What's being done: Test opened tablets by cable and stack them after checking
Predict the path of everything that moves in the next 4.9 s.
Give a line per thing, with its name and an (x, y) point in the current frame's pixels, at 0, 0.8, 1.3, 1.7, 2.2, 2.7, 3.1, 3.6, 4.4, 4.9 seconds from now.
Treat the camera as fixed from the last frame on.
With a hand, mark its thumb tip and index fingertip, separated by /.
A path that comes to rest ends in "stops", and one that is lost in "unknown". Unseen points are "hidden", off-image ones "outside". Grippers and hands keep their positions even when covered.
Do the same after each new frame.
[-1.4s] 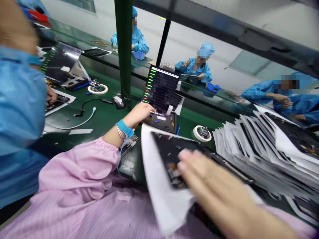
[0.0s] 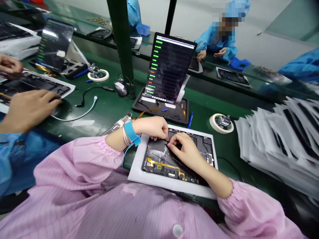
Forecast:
left hand: (163, 137)/(165, 140) (164, 140)/(166, 143) (163, 141)/(166, 143) (166, 142)/(167, 143) (167, 144)/(168, 143) (173, 97)/(171, 83) (178, 95)/(172, 81) (197, 132)/(191, 131) (202, 143)/(189, 139) (201, 142)/(187, 142)
right hand: (170, 143)/(171, 145) (170, 143)/(172, 145) (170, 143)/(172, 145) (172, 144)/(173, 145) (173, 143)/(173, 144) (172, 142)/(173, 144) (173, 143)/(173, 145) (219, 157)/(214, 147) (234, 177)/(224, 170) (223, 174)/(214, 168)

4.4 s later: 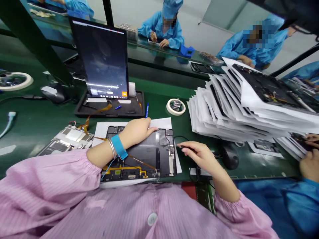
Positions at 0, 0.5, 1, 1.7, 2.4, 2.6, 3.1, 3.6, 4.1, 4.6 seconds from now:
small black test plug: (179, 145) (176, 146) (176, 146) (176, 147) (180, 146) (186, 144) (178, 150) (177, 150) (178, 148) (178, 147)
left hand: (157, 129)/(148, 128) (157, 128)/(147, 131) (156, 126)/(147, 130) (156, 127)/(149, 130) (158, 128)/(150, 130) (157, 128)/(150, 131) (157, 128)/(149, 132) (157, 128)/(149, 132) (152, 119)/(147, 120) (91, 90)/(91, 87)
right hand: (184, 148)/(178, 146) (178, 148)/(173, 146) (178, 149)/(172, 146) (177, 149)/(175, 149) (182, 150)/(180, 142) (188, 149)/(187, 146) (182, 151)/(178, 149) (179, 151)/(176, 150) (179, 151)/(178, 147) (179, 150)/(179, 146)

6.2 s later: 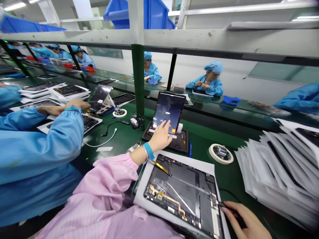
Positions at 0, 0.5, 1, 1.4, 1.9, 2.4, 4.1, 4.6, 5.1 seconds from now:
opened black tablet on white foam sheet: (182, 192) (182, 192) (184, 198) (180, 195) (179, 195) (178, 193) (180, 190) (181, 192) (177, 191)
small black test plug: (222, 204) (222, 205) (224, 211) (219, 209) (220, 210) (221, 208) hidden hidden hidden
left hand: (170, 135)/(171, 122) (178, 134)/(178, 125) (197, 170)/(188, 170) (176, 126)/(172, 119) (173, 124)/(170, 118) (200, 171)/(190, 172) stops
right hand: (225, 212)/(225, 205) (224, 213)/(223, 205) (229, 216)/(221, 212) (220, 212)/(216, 210) (220, 213)/(217, 212) (224, 214)/(218, 205) unknown

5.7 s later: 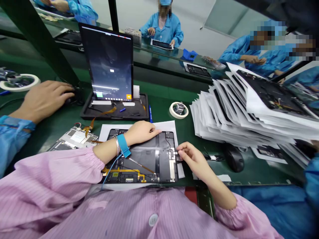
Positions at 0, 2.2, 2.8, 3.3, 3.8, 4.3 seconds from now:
blue pen: (151, 114) (151, 114) (151, 114) (174, 96) (190, 140) (189, 137)
left hand: (162, 130)/(151, 137) (163, 130)/(152, 133) (160, 129)/(152, 130) (96, 92)/(92, 90) (130, 146)/(125, 138) (126, 149)/(121, 146)

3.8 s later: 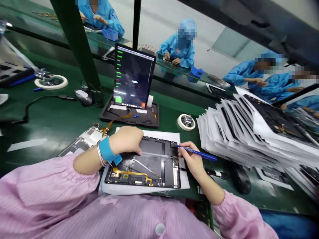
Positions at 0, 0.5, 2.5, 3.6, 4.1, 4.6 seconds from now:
opened black tablet on white foam sheet: (147, 161) (147, 161) hidden (165, 91) (157, 89) (157, 89)
opened black tablet on white foam sheet: hidden hidden (215, 103) (215, 103) (213, 102) (206, 104)
blue pen: (198, 153) (197, 150) (167, 121) stops
left hand: (142, 152)/(138, 144) (138, 154)/(134, 151) (135, 114)/(137, 116) (142, 128)/(143, 129) (144, 134)/(144, 134) (145, 134)/(145, 135)

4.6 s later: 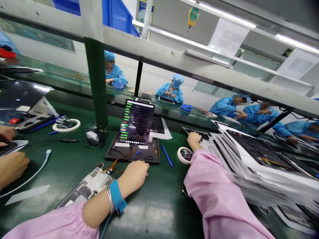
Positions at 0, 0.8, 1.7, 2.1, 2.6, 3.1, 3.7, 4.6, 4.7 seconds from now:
opened black tablet on white foam sheet: (197, 139) (184, 147) (160, 219) (148, 208) stops
left hand: (146, 173)/(146, 173) (181, 145)/(184, 144) (129, 158)/(132, 158) (139, 176)/(141, 178) (132, 187)/(135, 190) (133, 192)/(136, 194) (141, 160)/(142, 152) (166, 180)/(162, 177) (166, 180)/(162, 177)

